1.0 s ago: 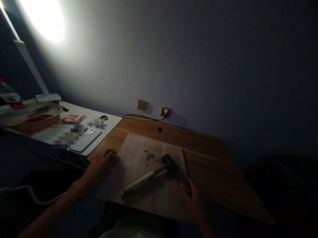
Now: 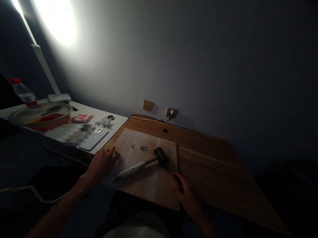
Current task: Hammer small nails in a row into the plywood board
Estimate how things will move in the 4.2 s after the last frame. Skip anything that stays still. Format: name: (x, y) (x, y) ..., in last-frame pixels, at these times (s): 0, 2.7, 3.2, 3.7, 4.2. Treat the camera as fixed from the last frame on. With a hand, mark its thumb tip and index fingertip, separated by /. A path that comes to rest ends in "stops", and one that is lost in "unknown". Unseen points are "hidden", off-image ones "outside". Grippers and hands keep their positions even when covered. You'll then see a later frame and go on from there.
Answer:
rubber mallet with wooden handle: (145, 163) hidden (208, 198) stops
plywood board: (142, 165) (163, 181) stops
left hand: (116, 157)/(118, 155) (181, 170)/(186, 167) (187, 158)/(191, 158) stops

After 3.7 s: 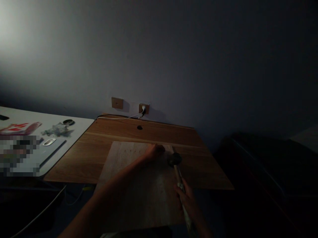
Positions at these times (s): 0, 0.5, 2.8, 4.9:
rubber mallet with wooden handle: (180, 184) (180, 184) (176, 178) hidden
left hand: (161, 153)/(164, 153) (160, 154)/(164, 153) (152, 163)/(153, 159) (155, 152)/(158, 147)
right hand: (174, 183)/(175, 178) (174, 183)/(175, 178) (171, 171)/(172, 169) unknown

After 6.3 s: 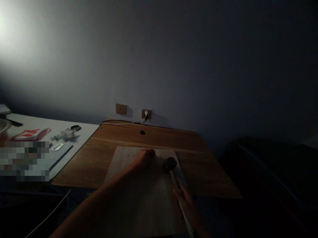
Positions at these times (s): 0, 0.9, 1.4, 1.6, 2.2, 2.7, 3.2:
rubber mallet with wooden handle: (177, 189) (175, 184) (166, 177) (166, 176) (170, 185) stops
left hand: (150, 157)/(154, 156) (151, 157)/(155, 154) (152, 157)/(155, 152) (152, 158)/(155, 151) (148, 166)/(150, 167) (145, 160)/(150, 160) (146, 157)/(150, 156)
right hand: (175, 186)/(175, 181) (171, 181)/(171, 178) (160, 172)/(161, 175) (160, 172)/(161, 174) (166, 183)/(167, 181) stops

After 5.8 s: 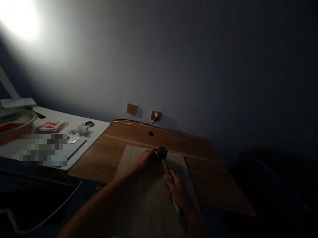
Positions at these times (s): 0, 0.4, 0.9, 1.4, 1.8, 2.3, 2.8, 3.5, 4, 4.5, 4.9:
rubber mallet with wooden handle: (169, 178) (175, 188) (176, 189) (176, 190) (176, 189) (175, 189) (164, 176) (167, 179) (175, 187) stops
left hand: (155, 159)/(159, 153) (155, 165)/(161, 164) (152, 157)/(156, 157) (148, 157)/(152, 156) (147, 158)/(151, 157) (148, 158)/(152, 157) (148, 158)/(152, 153) (148, 159)/(151, 150) (161, 176)/(164, 173) (146, 159)/(150, 160) (143, 157)/(148, 157)
right hand: (164, 173)/(164, 171) (172, 185)/(171, 181) (173, 188)/(173, 183) (173, 187)/(173, 183) (172, 187)/(171, 183) (171, 186)/(171, 182) (158, 171)/(159, 168) (162, 174)/(162, 171) (170, 184)/(170, 179) stops

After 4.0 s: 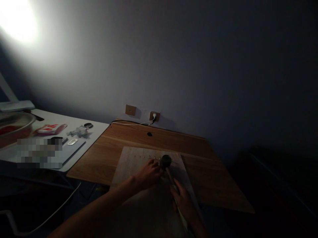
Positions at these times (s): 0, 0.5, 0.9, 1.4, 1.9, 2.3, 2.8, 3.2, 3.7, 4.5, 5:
rubber mallet with wooden handle: (174, 186) (174, 187) (174, 187) (174, 187) (164, 180) (157, 175) (156, 174) (156, 175) (170, 184) (172, 188) (172, 188)
left hand: (159, 176)/(163, 173) (145, 159)/(149, 160) (142, 158)/(147, 158) (141, 157)/(147, 154) (142, 158)/(146, 154) (144, 158)/(146, 154) (144, 157)/(146, 153) (143, 157)/(146, 152) (148, 165)/(152, 161) (148, 168)/(149, 170) (138, 157)/(138, 160)

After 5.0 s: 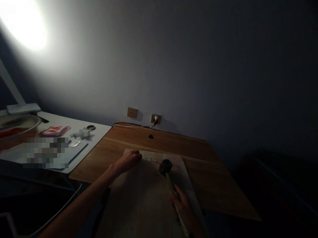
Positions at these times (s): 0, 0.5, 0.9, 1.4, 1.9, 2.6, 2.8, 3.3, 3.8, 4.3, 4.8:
rubber mallet with wooden handle: (173, 192) (173, 191) (164, 181) (154, 176) (163, 177) (177, 189) (177, 190) (169, 185) (151, 176) (149, 176) (161, 186)
small metal nail: (156, 174) (156, 174) (156, 174) hidden hidden hidden (140, 157) (137, 157) (137, 156) (136, 157) hidden
left hand: (139, 159)/(139, 162) (141, 158)/(143, 160) (139, 160)/(144, 154) (140, 159)/(143, 153) (139, 160)/(142, 153) (153, 173)/(156, 172) (137, 160)/(141, 160) (133, 160)/(138, 159) (134, 160)/(138, 155) (133, 160)/(137, 150) (133, 160)/(138, 152)
right hand: (170, 190)/(170, 185) (170, 190)/(170, 185) (158, 177)/(157, 176) (148, 172)/(147, 169) (156, 174)/(155, 172) (172, 186)/(172, 182) (173, 188)/(172, 184) (165, 184)/(166, 179) (144, 172)/(143, 172) (142, 172)/(141, 170) (157, 183)/(159, 181)

